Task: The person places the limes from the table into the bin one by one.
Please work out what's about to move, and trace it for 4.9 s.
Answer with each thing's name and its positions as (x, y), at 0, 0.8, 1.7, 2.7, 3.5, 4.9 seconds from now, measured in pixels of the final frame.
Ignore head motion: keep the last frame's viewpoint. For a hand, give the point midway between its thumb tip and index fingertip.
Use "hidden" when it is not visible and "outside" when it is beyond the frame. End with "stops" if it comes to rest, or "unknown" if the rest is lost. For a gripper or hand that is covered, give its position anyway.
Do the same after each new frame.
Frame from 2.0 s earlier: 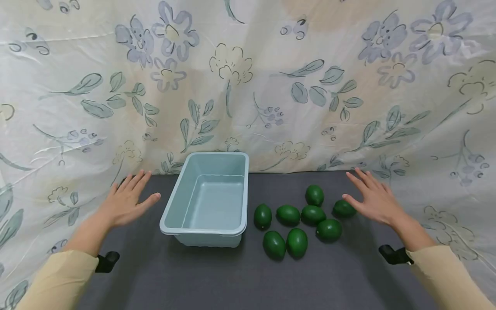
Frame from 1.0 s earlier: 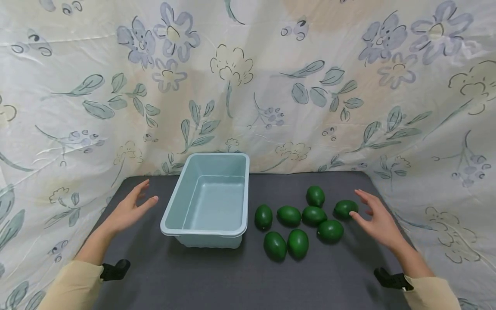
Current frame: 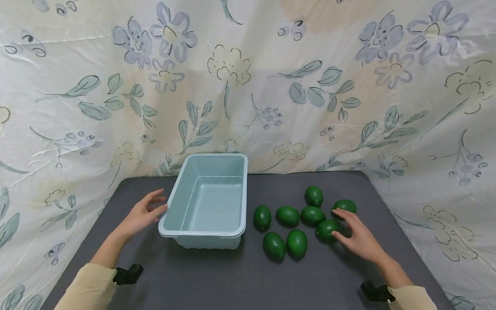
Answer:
green lime: (328, 231) (328, 231) (332, 228) (323, 208) (297, 198) (253, 179)
right hand: (335, 224) (329, 230) (332, 228) (323, 208) (297, 196) (252, 178)

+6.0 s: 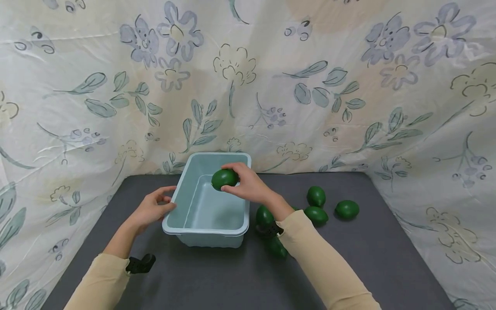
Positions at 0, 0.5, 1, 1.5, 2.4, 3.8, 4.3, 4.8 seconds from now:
green lime: (225, 179) (223, 187) (197, 224) stops
right hand: (223, 179) (218, 177) (234, 176) (262, 181) (310, 189) (318, 210) stops

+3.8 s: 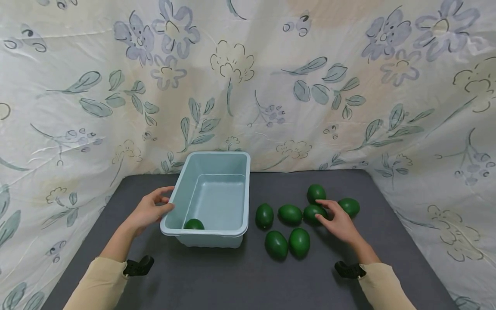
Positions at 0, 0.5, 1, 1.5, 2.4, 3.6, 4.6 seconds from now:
green lime: (315, 214) (315, 214) (315, 214) (316, 207) (314, 194) (282, 178) (254, 174)
right hand: (318, 209) (316, 211) (316, 212) (316, 206) (314, 193) (283, 176) (253, 171)

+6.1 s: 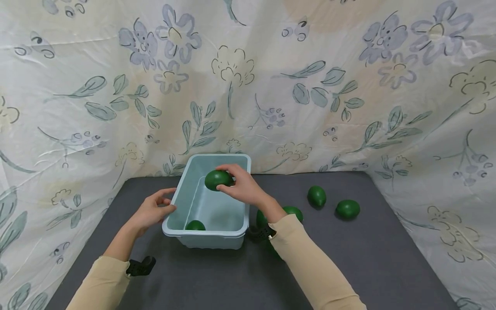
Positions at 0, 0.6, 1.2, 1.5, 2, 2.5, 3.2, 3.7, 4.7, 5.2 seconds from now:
green lime: (219, 180) (226, 222) stops
green lime: (299, 244) (299, 244) (299, 244) (299, 244) (299, 244) (299, 244) (300, 242) (300, 242) (303, 235) (301, 225)
right hand: (217, 179) (223, 175) (247, 181) (262, 186) (285, 200) (298, 220) (301, 239) (298, 241) (302, 234) (300, 224)

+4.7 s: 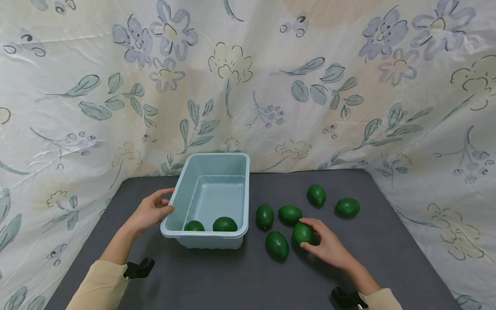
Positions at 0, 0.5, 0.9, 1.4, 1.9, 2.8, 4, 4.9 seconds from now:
green lime: (303, 235) (301, 225) (296, 219) (290, 210) (283, 202) (269, 187) (239, 176) (218, 179)
right hand: (302, 234) (300, 224) (295, 217) (289, 208) (282, 199) (267, 185) (236, 174) (215, 176)

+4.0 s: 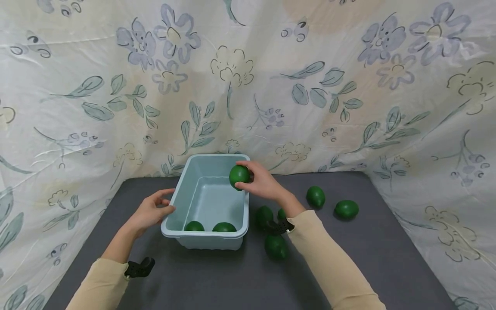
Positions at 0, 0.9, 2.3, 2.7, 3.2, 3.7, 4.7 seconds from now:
green lime: (239, 177) (219, 180) (206, 201) stops
right hand: (237, 175) (216, 177) (246, 180) (265, 182) (284, 190) (287, 202) (289, 213)

